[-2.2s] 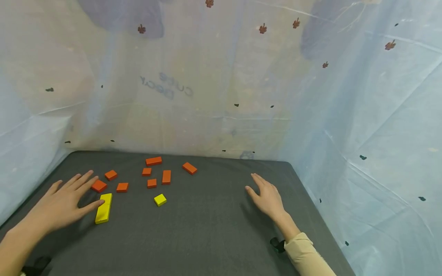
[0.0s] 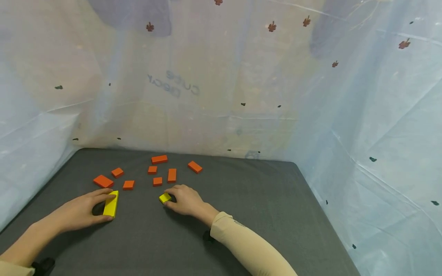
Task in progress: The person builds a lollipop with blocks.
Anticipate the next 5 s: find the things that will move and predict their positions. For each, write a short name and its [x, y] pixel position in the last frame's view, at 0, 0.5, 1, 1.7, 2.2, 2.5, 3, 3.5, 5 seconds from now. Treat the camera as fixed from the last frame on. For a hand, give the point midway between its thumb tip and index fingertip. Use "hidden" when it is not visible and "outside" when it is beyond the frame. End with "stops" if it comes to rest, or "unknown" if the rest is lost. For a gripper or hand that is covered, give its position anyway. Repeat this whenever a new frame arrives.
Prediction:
long yellow block: [111, 205] [111, 205] [113, 205] [145, 203] [181, 210] [197, 221] [202, 227] stops
small yellow square block: [165, 198] [165, 198] [165, 198] [183, 191] [207, 193] [212, 199] [210, 203] [207, 203] [202, 207]
left hand: [111, 209] [111, 209] [112, 208] [144, 207] [181, 214] [197, 226] [203, 232] [200, 231] [198, 234]
right hand: [160, 199] [160, 199] [160, 199] [179, 191] [203, 194] [209, 200] [207, 203] [205, 203] [200, 207]

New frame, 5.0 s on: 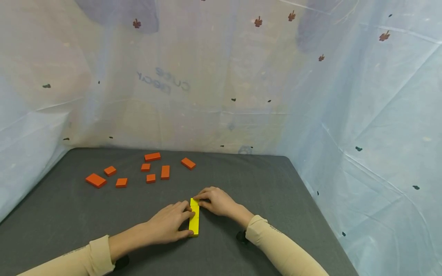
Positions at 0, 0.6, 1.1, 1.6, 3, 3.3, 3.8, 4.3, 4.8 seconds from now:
orange rectangular block: [165, 172] [165, 172] [165, 172] [165, 172] [166, 172] [165, 171] [168, 171] [173, 172] [188, 178]
left hand: [191, 228] [191, 228] [191, 229] [190, 224] [164, 172] [164, 173] [164, 173] [167, 174] [181, 181]
right hand: [192, 202] [192, 201] [192, 202] [192, 202] [191, 218] stops

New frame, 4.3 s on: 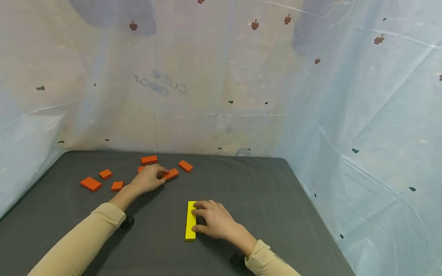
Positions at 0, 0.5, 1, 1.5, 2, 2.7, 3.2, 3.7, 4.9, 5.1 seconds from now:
orange rectangular block: [170, 175] [185, 181] [193, 190] [193, 196] stops
left hand: [164, 177] [178, 184] [186, 193] [187, 199] [186, 201] [186, 201] [186, 202] [173, 187] [144, 183] [143, 183]

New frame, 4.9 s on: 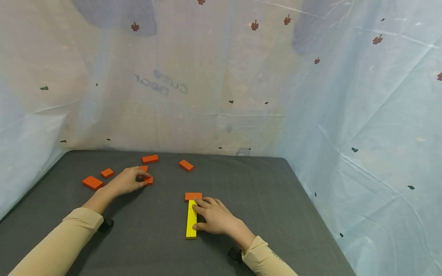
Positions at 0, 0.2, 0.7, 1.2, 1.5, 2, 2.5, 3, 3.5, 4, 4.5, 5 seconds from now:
small orange square block: [148, 181] [148, 180] [155, 179] [173, 179] [182, 181] [189, 185] [190, 188] stops
left hand: [145, 182] [145, 182] [152, 179] [170, 180] [178, 182] [185, 186] [186, 189] [187, 189] [187, 190] [183, 185] [162, 171] [145, 168]

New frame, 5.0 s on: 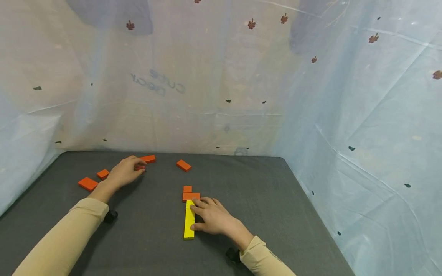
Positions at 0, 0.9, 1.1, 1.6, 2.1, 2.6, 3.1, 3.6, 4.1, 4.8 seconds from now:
small orange square block: [140, 169] [141, 170] [142, 170] [146, 169] [164, 170] [182, 173] [194, 180] [197, 186] [196, 189] [195, 190]
left hand: [142, 169] [140, 172] [140, 171] [144, 170] [162, 171] [181, 176] [192, 183] [195, 188] stops

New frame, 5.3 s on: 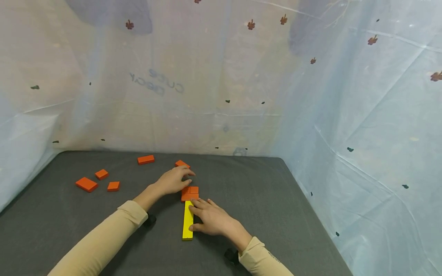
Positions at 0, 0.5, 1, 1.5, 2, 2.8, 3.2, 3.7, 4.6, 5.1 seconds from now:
orange rectangular block: [182, 165] [182, 165] [183, 166] [183, 166] [183, 167] [184, 170] [179, 178] [177, 185] stops
left hand: [190, 180] [179, 167] [181, 168] [180, 168] [181, 169] [180, 173] [175, 180] [173, 187] stops

